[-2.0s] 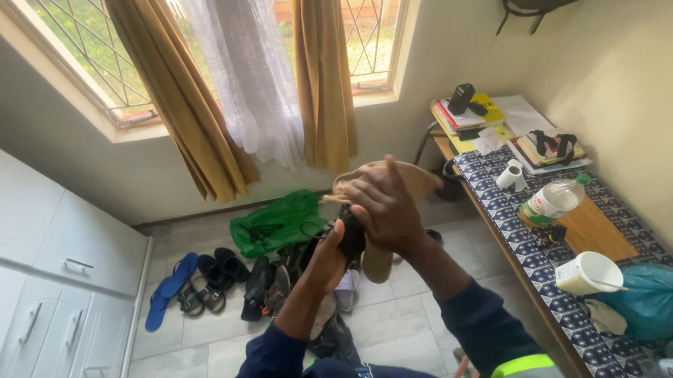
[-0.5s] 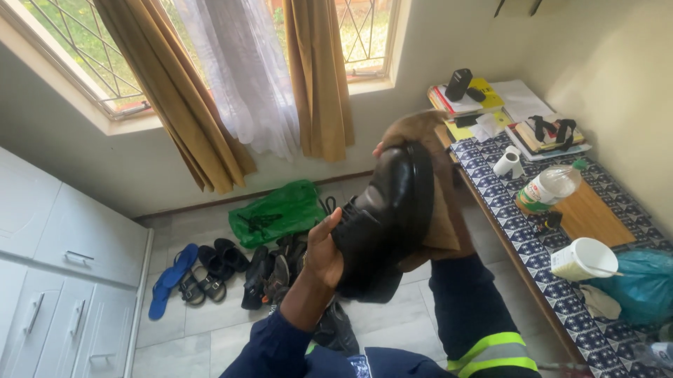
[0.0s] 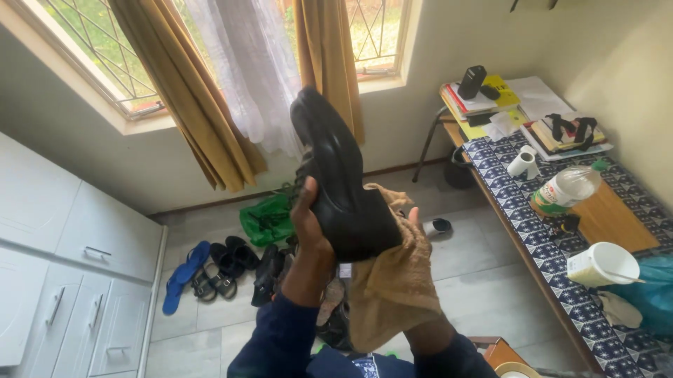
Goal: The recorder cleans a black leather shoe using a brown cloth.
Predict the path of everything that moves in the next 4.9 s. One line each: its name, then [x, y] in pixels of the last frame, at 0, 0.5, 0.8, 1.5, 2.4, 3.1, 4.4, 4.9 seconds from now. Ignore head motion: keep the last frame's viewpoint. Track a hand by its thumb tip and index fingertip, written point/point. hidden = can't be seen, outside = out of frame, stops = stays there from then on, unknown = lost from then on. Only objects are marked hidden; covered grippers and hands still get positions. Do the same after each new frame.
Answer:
black leather shoe: [339, 178] [346, 204] [325, 202] [344, 195] [343, 197] [331, 189] [391, 164] [407, 157]
brown cloth: [391, 275] [382, 252] [377, 238] [362, 252] [371, 208] [378, 227] [417, 190] [424, 193]
left hand: [309, 179]/[324, 160] [335, 203]/[353, 206] [341, 198]/[359, 208] [318, 192]/[335, 188] [320, 199]/[329, 187] [357, 243]/[351, 216] [368, 251]/[365, 232] [398, 256]/[404, 231]
right hand: [413, 206]/[410, 193] [392, 225]/[406, 204] [368, 229]/[375, 206] [370, 247]/[360, 241] [362, 214]/[368, 203] [371, 188]/[358, 170] [377, 201]/[387, 190] [397, 186]/[407, 180]

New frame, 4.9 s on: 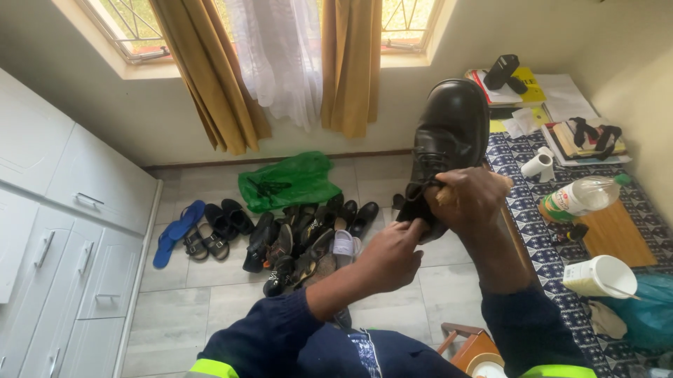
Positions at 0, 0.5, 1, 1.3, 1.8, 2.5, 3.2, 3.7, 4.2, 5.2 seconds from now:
black leather shoe: [446, 152] [430, 150] [425, 155] [428, 160] [423, 164] [424, 170] [422, 188] [467, 143] [447, 145] [395, 162]
brown cloth: [459, 194] [439, 196] [438, 198] [430, 200] [426, 204] [425, 210] [431, 208] [476, 201] [456, 199] [380, 170]
left hand: [415, 252]/[426, 229] [402, 222]/[400, 216] [405, 221]/[404, 215] [401, 219]/[400, 216] [402, 222]/[403, 220] [403, 223]/[403, 222] [408, 239]/[409, 242] [417, 239]/[423, 224] [422, 237]/[428, 207] [345, 179]/[389, 163]
right hand: [429, 181]/[442, 177] [415, 188]/[430, 178] [417, 189]/[429, 183] [412, 193]/[424, 187] [409, 197]/[421, 191] [407, 205]/[419, 199] [415, 199]/[427, 193] [452, 179]/[471, 178] [433, 184]/[452, 180] [400, 193]/[402, 169]

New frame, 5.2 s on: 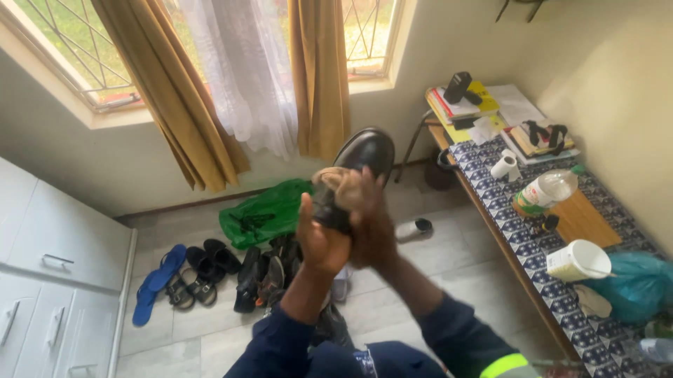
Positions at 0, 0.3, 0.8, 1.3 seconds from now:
black leather shoe: [354, 178] [337, 214] [312, 223] [342, 226]
brown cloth: [342, 187] [387, 163] [355, 225] [412, 210]
left hand: [310, 199]/[349, 180] [372, 244]/[367, 210] [351, 256]/[340, 227] [385, 266]/[374, 248]
right hand: [363, 206]/[362, 184] [399, 163]/[388, 158] [291, 259]/[290, 240] [385, 160]/[392, 162]

